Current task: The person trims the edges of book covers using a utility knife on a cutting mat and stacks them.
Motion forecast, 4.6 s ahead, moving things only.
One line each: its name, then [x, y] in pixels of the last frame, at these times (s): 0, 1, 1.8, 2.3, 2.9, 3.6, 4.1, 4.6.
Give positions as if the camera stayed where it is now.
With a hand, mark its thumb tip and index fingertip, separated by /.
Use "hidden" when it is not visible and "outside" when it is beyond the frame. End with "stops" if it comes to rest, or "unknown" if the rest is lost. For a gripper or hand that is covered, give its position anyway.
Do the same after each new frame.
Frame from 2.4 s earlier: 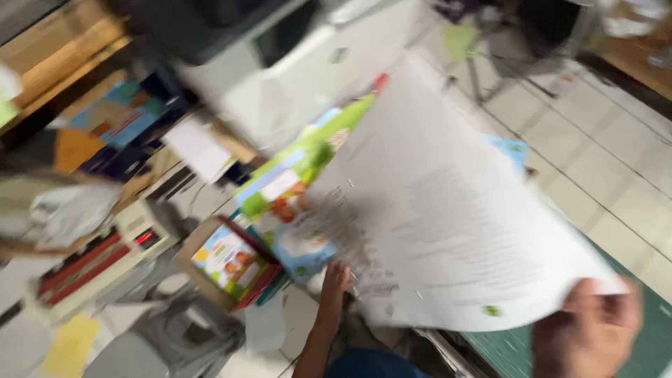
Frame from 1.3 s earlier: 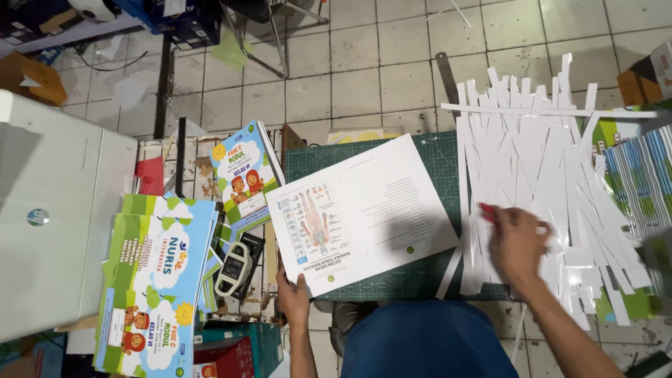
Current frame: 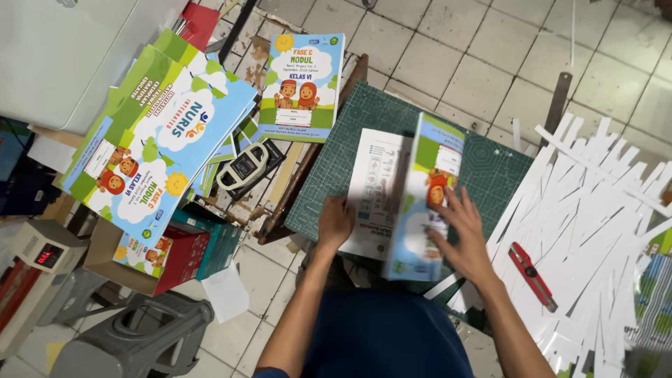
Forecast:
colorful NURIS module booklet: [412, 197] [405, 199] [404, 200] [402, 200] [395, 196] [393, 193] stops
left hand: [352, 204]/[350, 198] [366, 203]/[348, 179] [364, 204]/[348, 177] [365, 202]/[344, 175] [395, 236]/[377, 188] [400, 242]/[368, 193] [399, 242]/[375, 190] [380, 223]/[372, 188]
right hand: [427, 235]/[431, 207] [386, 220]/[387, 194] [385, 220]/[387, 194] [384, 219]/[387, 193] [389, 214]/[387, 189] [414, 154]/[438, 131] [403, 155]/[439, 132] [398, 190]/[421, 170]

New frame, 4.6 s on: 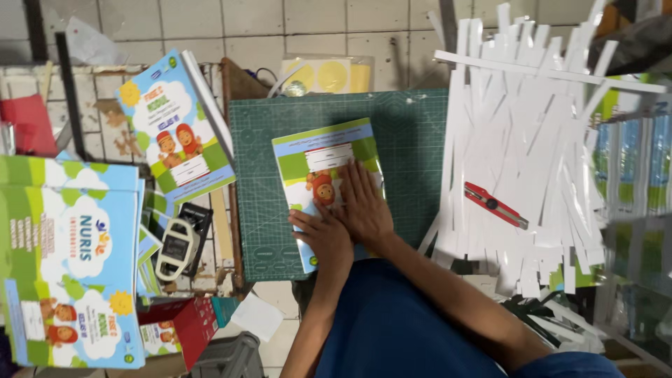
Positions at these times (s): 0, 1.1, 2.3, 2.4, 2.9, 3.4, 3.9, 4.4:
colorful NURIS module booklet: [332, 195] [324, 200] [331, 212] [329, 211] [327, 204] stops
red utility knife: [496, 206] [496, 206] [496, 206] [496, 206] [496, 206] [494, 208] [422, 244] [408, 245]
left hand: [340, 224]/[312, 200] [333, 223]/[302, 206] [370, 223]/[352, 160] [370, 222]/[351, 160] [367, 217]/[350, 153] [364, 207]/[353, 169] [379, 241]/[347, 172] [377, 243]/[351, 173]
right hand: [335, 199]/[348, 165] [343, 230]/[340, 205] [341, 253]/[348, 234] [340, 254]/[348, 235] [434, 222]/[446, 201] [470, 203]/[476, 189] [413, 242]/[410, 229] [398, 251]/[396, 239]

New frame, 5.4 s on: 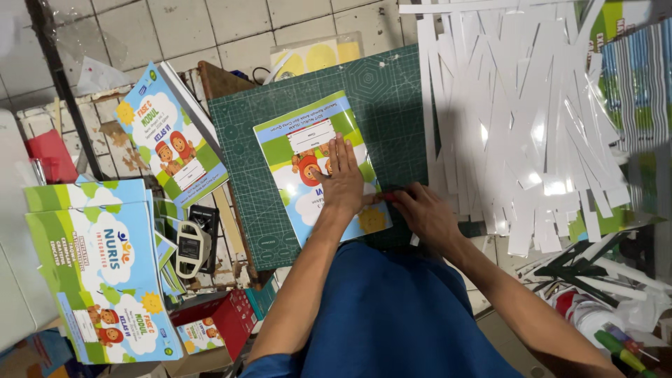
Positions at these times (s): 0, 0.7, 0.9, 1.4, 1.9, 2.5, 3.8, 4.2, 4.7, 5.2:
colorful NURIS module booklet: [322, 174] [324, 167] [324, 166] [327, 169] [336, 180] [334, 178] [332, 175] stops
red utility knife: [407, 200] [398, 165] [383, 135] [399, 152] [433, 162] [433, 161] [390, 116] [390, 75] [396, 88] [394, 104]
left hand: [384, 204]/[343, 142] [374, 197]/[348, 140] [374, 196]/[350, 140] [377, 197]/[348, 139] [370, 163]/[346, 134] [375, 171]/[355, 137] [374, 161]/[351, 127] [374, 164]/[353, 129] [372, 200]/[343, 177] [370, 194]/[347, 172]
right hand: [396, 205]/[396, 195] [389, 167]/[381, 154] [375, 139]/[367, 125] [381, 153]/[383, 144] [412, 161]/[417, 139] [404, 155]/[420, 133] [375, 118]/[368, 101] [367, 68]/[372, 59] [376, 98]/[359, 84] [368, 111]/[361, 97]

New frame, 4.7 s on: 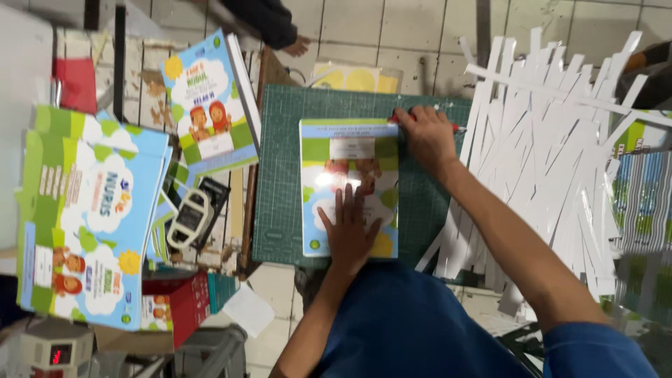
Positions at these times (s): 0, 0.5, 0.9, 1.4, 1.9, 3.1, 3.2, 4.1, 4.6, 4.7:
colorful NURIS module booklet: [350, 188] [350, 183] [347, 175] [347, 173] [346, 176] [356, 232] [364, 252] [344, 178] [352, 174] [354, 174]
red utility knife: [426, 124] [417, 140] [416, 194] [414, 225] [414, 247] [434, 245] [458, 246] [437, 229] [417, 238] [418, 237]
left hand: [379, 221]/[358, 192] [379, 215]/[364, 188] [373, 206]/[360, 181] [375, 208]/[361, 181] [375, 206]/[362, 181] [341, 280]/[355, 255] [336, 290]/[344, 274] [383, 219]/[370, 184] [390, 215]/[376, 178] [389, 214]/[374, 177]
right hand: [411, 128]/[400, 111] [401, 138]/[398, 124] [399, 194]/[395, 179] [402, 223]/[399, 209] [402, 246]/[397, 231] [413, 248]/[416, 233] [429, 242]/[447, 212] [429, 227]/[433, 214] [413, 242]/[401, 228] [409, 238]/[405, 228]

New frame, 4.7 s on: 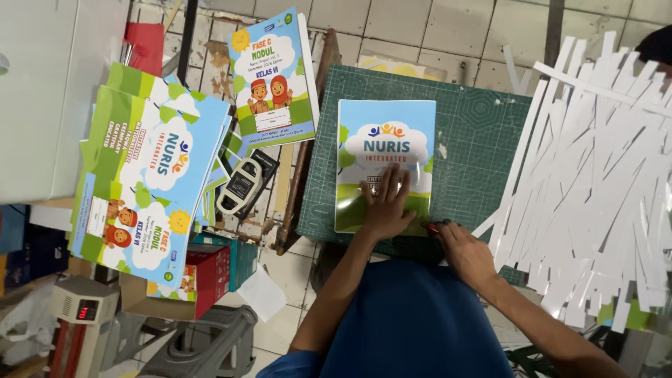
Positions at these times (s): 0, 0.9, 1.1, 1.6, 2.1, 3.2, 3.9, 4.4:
colorful NURIS module booklet: [385, 167] [387, 163] [387, 165] [388, 166] [388, 165] [380, 146] stops
red utility knife: [449, 237] [447, 204] [450, 176] [450, 170] [452, 151] [455, 98] [447, 155] [436, 205]
left hand: [415, 213]/[406, 172] [420, 218]/[405, 167] [420, 218]/[405, 167] [421, 219]/[406, 167] [421, 217]/[405, 166] [410, 221]/[390, 178] stops
right hand: [439, 237]/[436, 227] [441, 203]/[443, 195] [440, 168]/[447, 162] [438, 165]/[445, 157] [439, 147]/[446, 140] [443, 91]/[444, 77] [435, 156]/[431, 141] [425, 207]/[418, 190]

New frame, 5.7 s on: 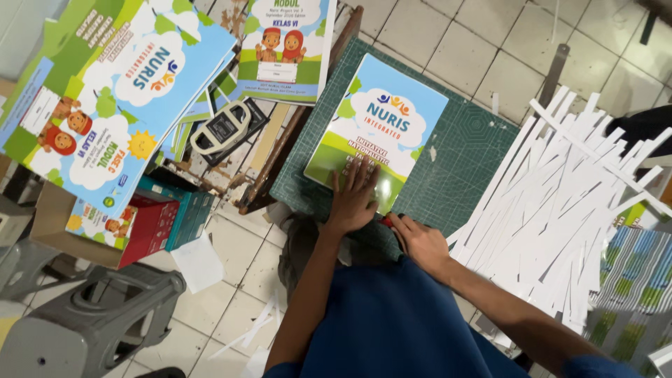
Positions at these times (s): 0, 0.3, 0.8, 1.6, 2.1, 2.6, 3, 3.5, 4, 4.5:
colorful NURIS module booklet: [376, 136] [376, 131] [376, 126] [373, 124] [375, 123] [376, 128] [372, 129] [368, 131] [348, 159] [298, 35]
red utility knife: [406, 232] [404, 221] [407, 206] [446, 116] [436, 117] [409, 211] [429, 214] [452, 208] stops
left hand: [375, 201]/[377, 164] [376, 202]/[378, 165] [379, 196]/[377, 158] [379, 195]/[376, 158] [381, 195]/[376, 157] [382, 197]/[377, 159] [382, 199]/[373, 159] [381, 191]/[366, 163] [299, 191]/[313, 180] [146, 176]/[163, 166]
right hand: [395, 230]/[390, 214] [401, 223]/[391, 203] [409, 202]/[398, 179] [444, 110]/[439, 89] [427, 107]/[427, 95] [401, 209]/[393, 192] [419, 211]/[419, 197] [383, 193]/[396, 188] [366, 207]/[389, 178] [315, 68]/[323, 55]

